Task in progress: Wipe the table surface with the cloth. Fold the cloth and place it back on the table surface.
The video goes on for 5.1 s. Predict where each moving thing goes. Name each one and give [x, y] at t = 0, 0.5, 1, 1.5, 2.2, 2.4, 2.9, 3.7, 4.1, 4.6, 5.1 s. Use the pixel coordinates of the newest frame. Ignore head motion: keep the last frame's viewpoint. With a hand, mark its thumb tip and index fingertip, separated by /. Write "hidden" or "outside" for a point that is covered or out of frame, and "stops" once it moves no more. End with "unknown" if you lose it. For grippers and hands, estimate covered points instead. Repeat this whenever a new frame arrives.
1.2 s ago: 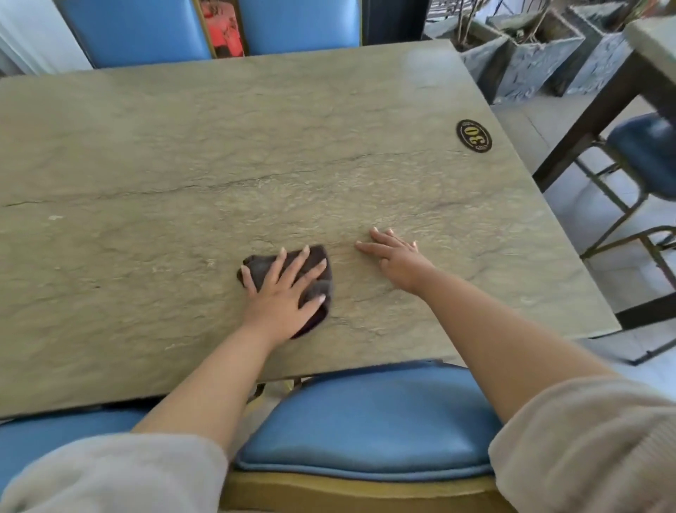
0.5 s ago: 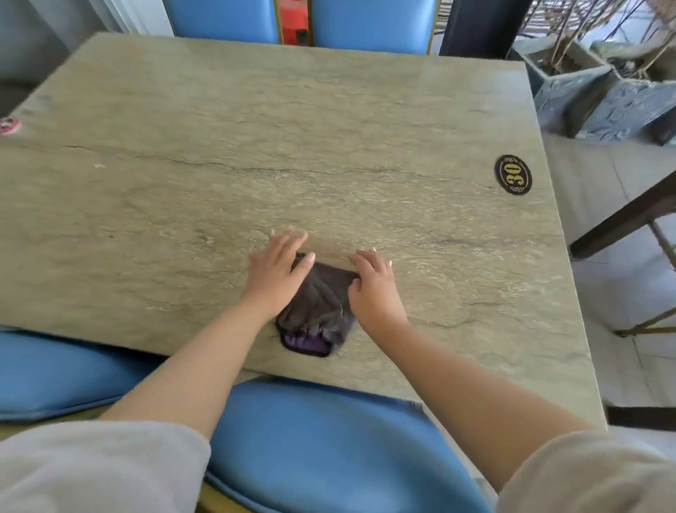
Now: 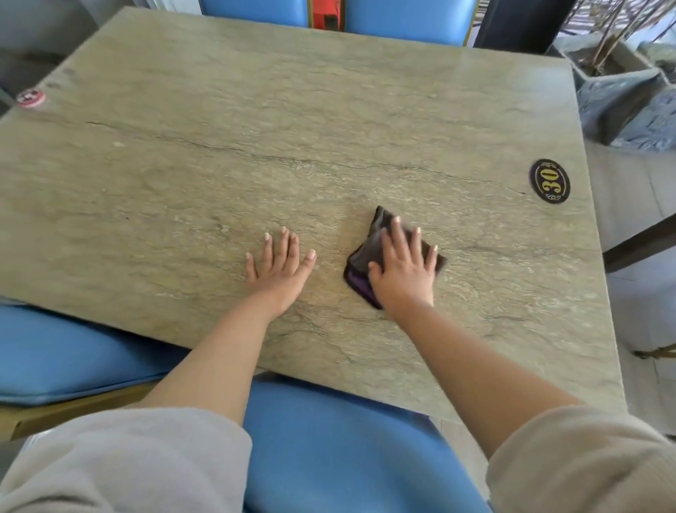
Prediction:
dark purple-brown cloth: [391, 259] [415, 274] [442, 294] [500, 303] [486, 384] [562, 366] [586, 383] outside [593, 463] [595, 364] [566, 376]
left hand: [313, 253]/[294, 231] [339, 253]/[310, 227] [376, 277]/[361, 239] [440, 277]/[434, 247] [443, 291]/[427, 249] [449, 291]/[442, 252] [500, 335]/[507, 298] outside/[607, 491] [559, 426]/[556, 448] [542, 350]/[530, 318] [524, 392]/[508, 353]
right hand: [373, 260]/[384, 224] [398, 280]/[387, 244] [414, 302]/[419, 266] [462, 302]/[486, 270] [466, 405]/[467, 355] [539, 376]/[538, 336] [562, 378]/[565, 347] outside/[654, 486] [661, 501]/[629, 472] [660, 380]/[657, 338] [628, 409]/[608, 366]

